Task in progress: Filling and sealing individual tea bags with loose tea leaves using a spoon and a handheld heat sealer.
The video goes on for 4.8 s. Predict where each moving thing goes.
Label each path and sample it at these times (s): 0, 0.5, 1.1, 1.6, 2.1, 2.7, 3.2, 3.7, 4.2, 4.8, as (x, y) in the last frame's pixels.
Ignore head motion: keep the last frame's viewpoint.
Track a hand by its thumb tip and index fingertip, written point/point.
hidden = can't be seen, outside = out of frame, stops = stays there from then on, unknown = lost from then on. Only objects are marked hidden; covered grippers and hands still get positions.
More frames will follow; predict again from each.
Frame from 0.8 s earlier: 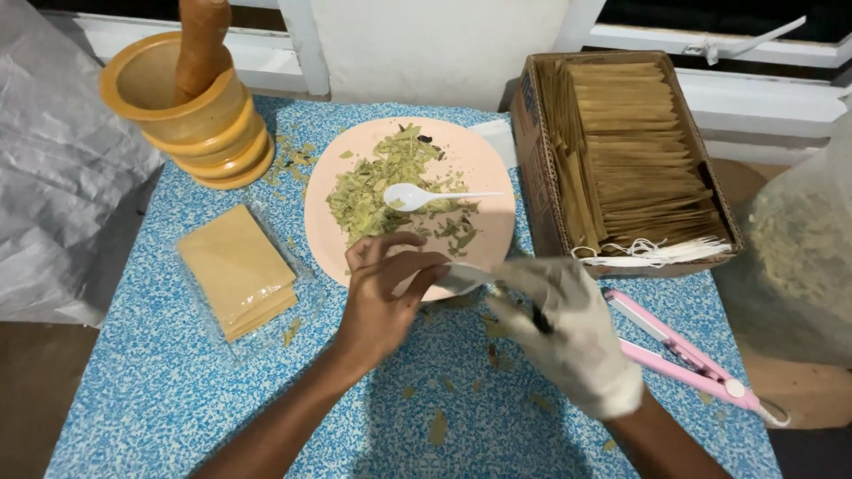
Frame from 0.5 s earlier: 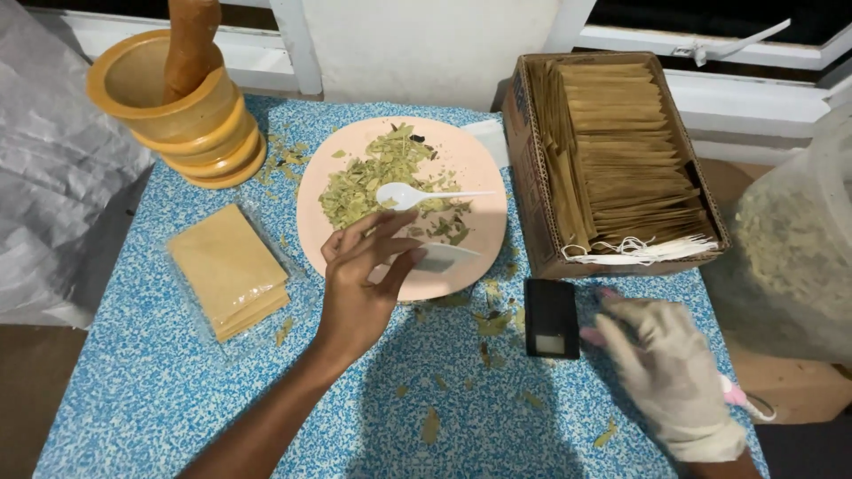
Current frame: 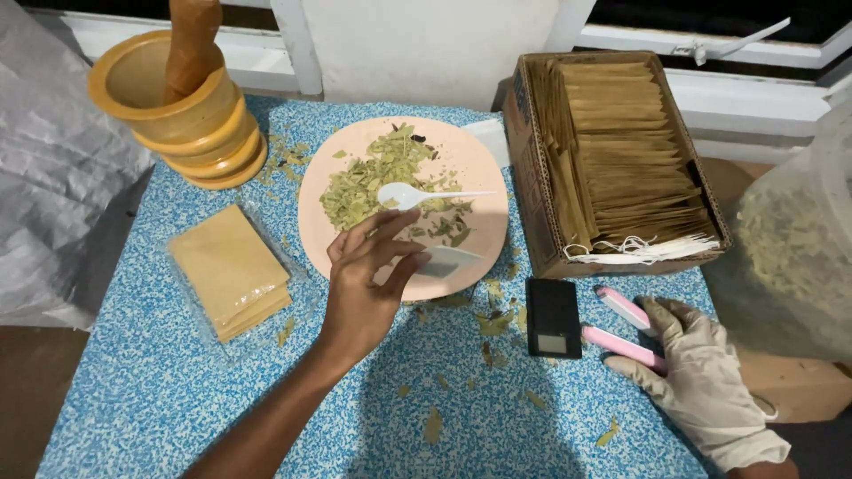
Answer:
white filled tea bag: (447, 262) (450, 263) (446, 257) (449, 252) (464, 271) (458, 280) (457, 286) (458, 286) (456, 291) (455, 293)
pink handheld heat sealer: (655, 343) (657, 351) (546, 284) (482, 256) (484, 276) stops
left hand: (426, 259)/(428, 252) (429, 263)/(429, 255) (426, 253)/(427, 246) (426, 256)/(426, 246) (442, 270)/(443, 269) (444, 275)/(443, 273) (444, 275)/(446, 276) stops
right hand: (615, 365)/(644, 297) (624, 375)/(634, 306) (555, 255)/(518, 254) (460, 295)/(492, 230) (436, 303)/(472, 248) (460, 294)/(484, 260) (466, 292)/(491, 274) (467, 291)/(492, 275) (470, 288)/(494, 284) (469, 287)/(494, 287)

